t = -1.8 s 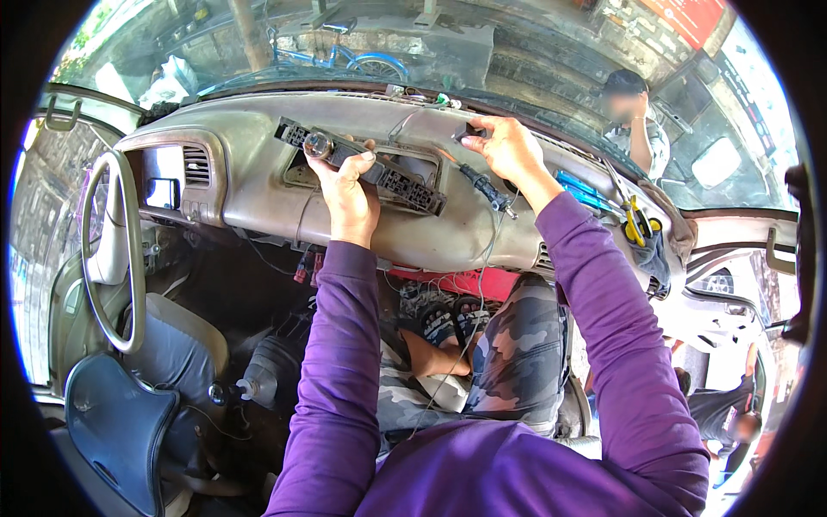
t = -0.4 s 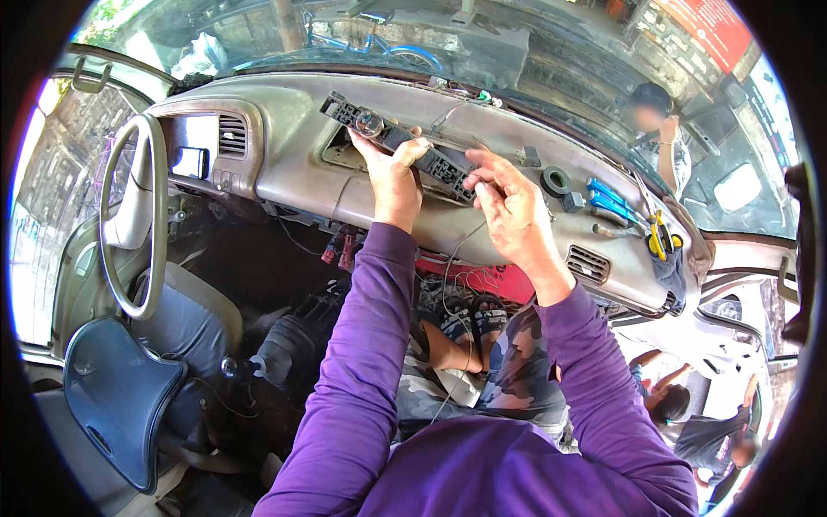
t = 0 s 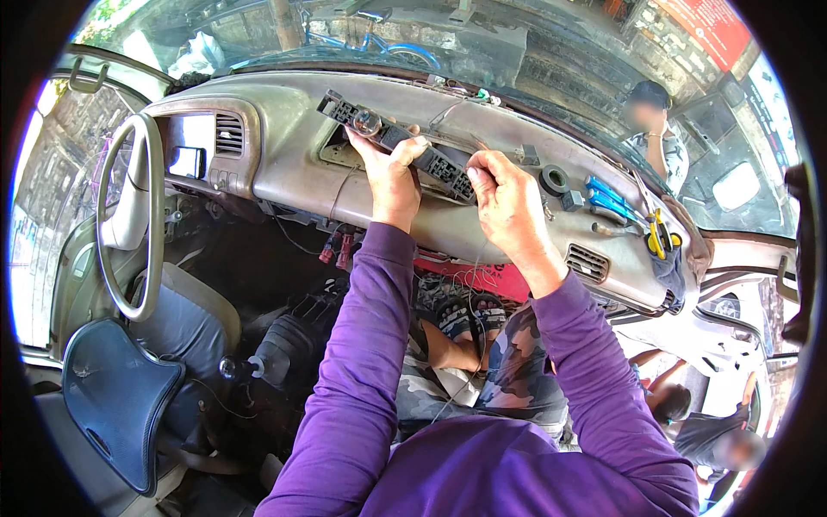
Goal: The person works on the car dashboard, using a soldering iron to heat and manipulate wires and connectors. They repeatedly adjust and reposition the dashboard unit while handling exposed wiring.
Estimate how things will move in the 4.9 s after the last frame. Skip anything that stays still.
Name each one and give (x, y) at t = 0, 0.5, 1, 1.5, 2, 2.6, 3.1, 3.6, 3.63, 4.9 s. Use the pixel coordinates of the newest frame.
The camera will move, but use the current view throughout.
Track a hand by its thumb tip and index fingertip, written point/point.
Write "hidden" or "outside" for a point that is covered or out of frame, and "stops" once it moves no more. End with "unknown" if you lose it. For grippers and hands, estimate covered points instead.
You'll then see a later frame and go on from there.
thin gray wire: (474, 271) (468, 274) (449, 270) (440, 270) stops
right hand: (473, 169)/(471, 164) (461, 178)/(467, 162) (452, 172)/(455, 166) stops

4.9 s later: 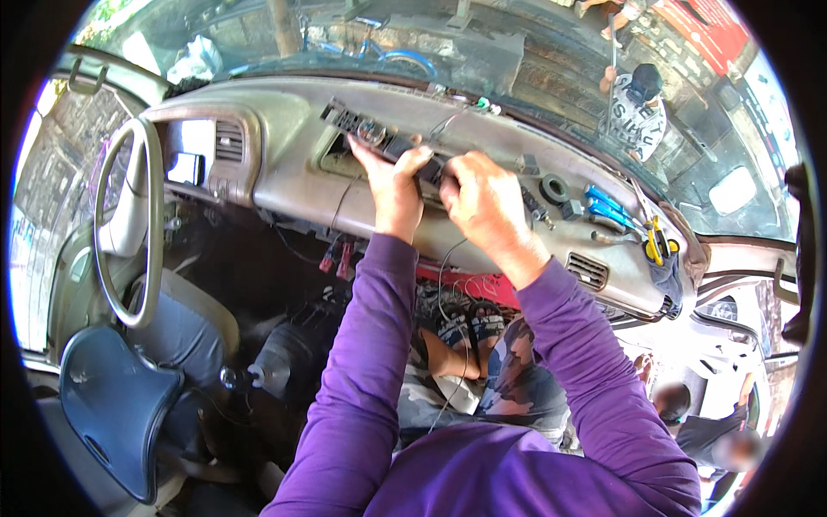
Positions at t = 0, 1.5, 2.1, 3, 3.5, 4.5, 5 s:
small black cube relay: (527, 164) (527, 164) (527, 164) (526, 164) (485, 173) (464, 162) (470, 161)
small black cube relay: (398, 145) (389, 147) (389, 145) (392, 144) (399, 142) (412, 134) (414, 133)
thin gray wire: (439, 279) (446, 271) (547, 288) (475, 277) stops
left hand: (419, 153)/(365, 122) (410, 154)/(366, 124) (410, 153)/(364, 122) (414, 147)/(366, 122) (419, 144)/(350, 125) (435, 136)/(355, 124) (437, 134)/(357, 128)
right hand: (449, 184)/(454, 180) (452, 174)/(456, 168) (550, 189)/(555, 167) (529, 162)/(530, 142) (484, 191)/(486, 155) (461, 189)/(467, 144) (470, 184)/(468, 147)

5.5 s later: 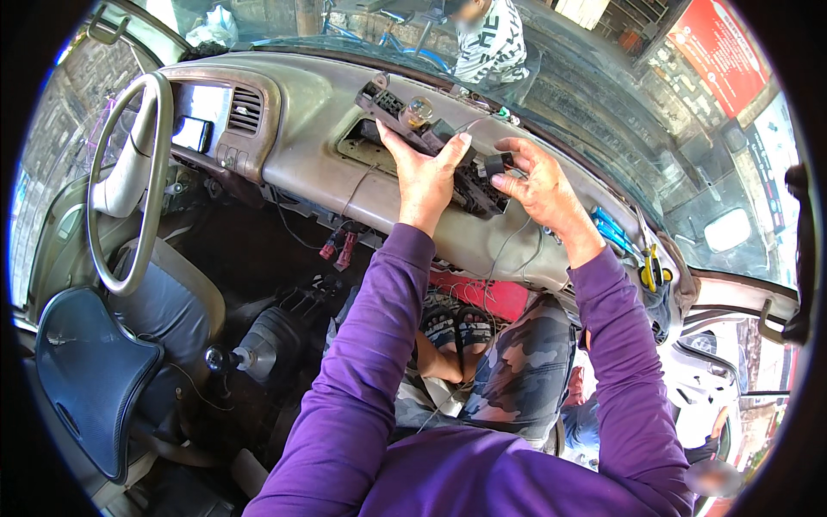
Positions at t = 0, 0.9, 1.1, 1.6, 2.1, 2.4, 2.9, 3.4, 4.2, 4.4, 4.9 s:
small black cube relay: (495, 164) (493, 164) (499, 167) (485, 166) (488, 162) (492, 157) (485, 161) (482, 163) (475, 171) hidden hidden
small black cube relay: (442, 131) (441, 131) (441, 131) (441, 130) (447, 126) (449, 125) (444, 126) (441, 128) (436, 133) (430, 132) (446, 153)
right hand: (494, 181)/(495, 147) (493, 173)/(494, 157) (489, 168)/(503, 174) (465, 179)/(503, 174) (478, 171)/(505, 171) (482, 164)/(498, 158) (476, 172)/(492, 163) (470, 175)/(492, 165) (459, 187)/(484, 172) (460, 181)/(488, 136) (445, 182)/(464, 165)

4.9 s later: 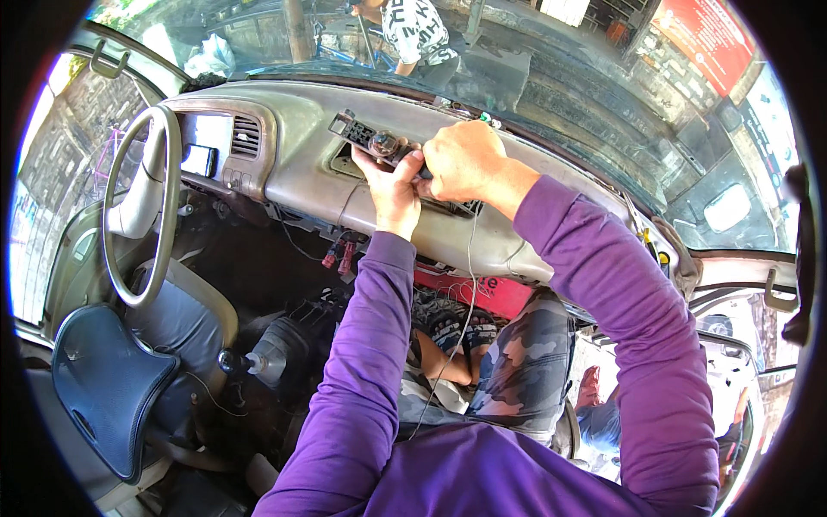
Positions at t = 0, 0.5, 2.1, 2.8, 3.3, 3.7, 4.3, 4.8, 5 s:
small black cube relay: (425, 160) (428, 161) (546, 195) (529, 177) stops
thin gray wire: (470, 271) (470, 271) (470, 271) (551, 279) (487, 270) (476, 266) (466, 268) stops
right hand: (429, 187)/(447, 170) (435, 186)/(452, 180) (537, 211)/(548, 201) (554, 209)/(556, 203) (479, 196)/(480, 193) (449, 173)/(454, 167) (448, 170)/(453, 167) (447, 166)/(443, 144) (449, 170)/(443, 152)

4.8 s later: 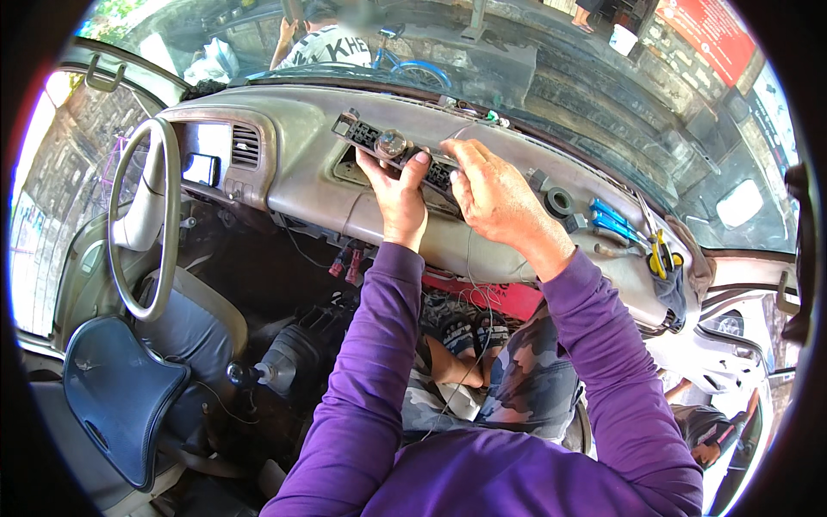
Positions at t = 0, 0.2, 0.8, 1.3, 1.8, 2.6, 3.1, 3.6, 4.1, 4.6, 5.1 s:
thin gray wire: (470, 279) (471, 280) (453, 279) (455, 279) (458, 279) (457, 278) (461, 280) (457, 282) (450, 270) stops
right hand: (451, 172)/(446, 149) (453, 176)/(446, 157) (446, 177)/(449, 174) (441, 180)/(447, 174) (441, 181)/(446, 175) (442, 176)/(445, 169) (442, 177)/(448, 170) (443, 173)/(446, 166) (436, 174)/(443, 170) (435, 180)/(438, 176) (429, 183)/(434, 177)

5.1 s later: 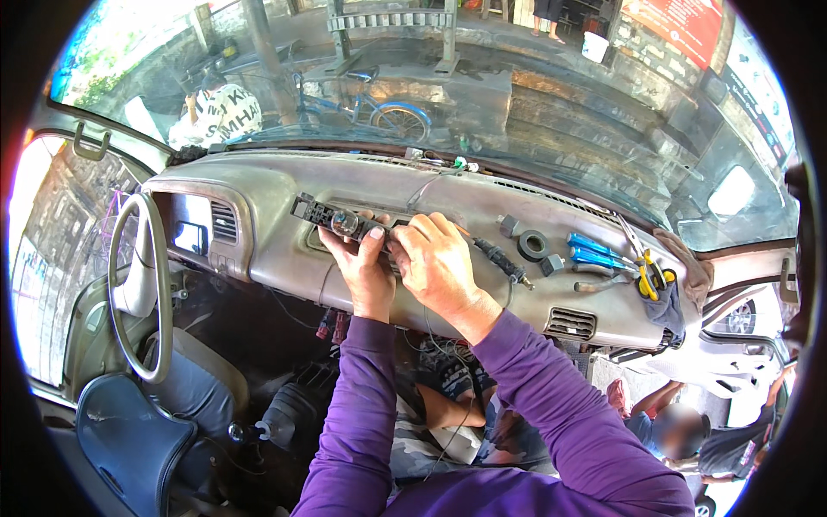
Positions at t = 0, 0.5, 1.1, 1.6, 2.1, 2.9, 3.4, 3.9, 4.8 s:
thin gray wire: (429, 331) (430, 334) (430, 335) (431, 336) (430, 336) (430, 335) (428, 335) (429, 336) (462, 342)
right hand: (397, 246)/(400, 241) (395, 247)/(398, 243) (397, 249)/(404, 243) (393, 250)/(399, 242) (394, 250)/(398, 242) (400, 249)/(399, 242) (398, 250)/(396, 242) (397, 249)/(397, 243) (510, 235)/(503, 233)

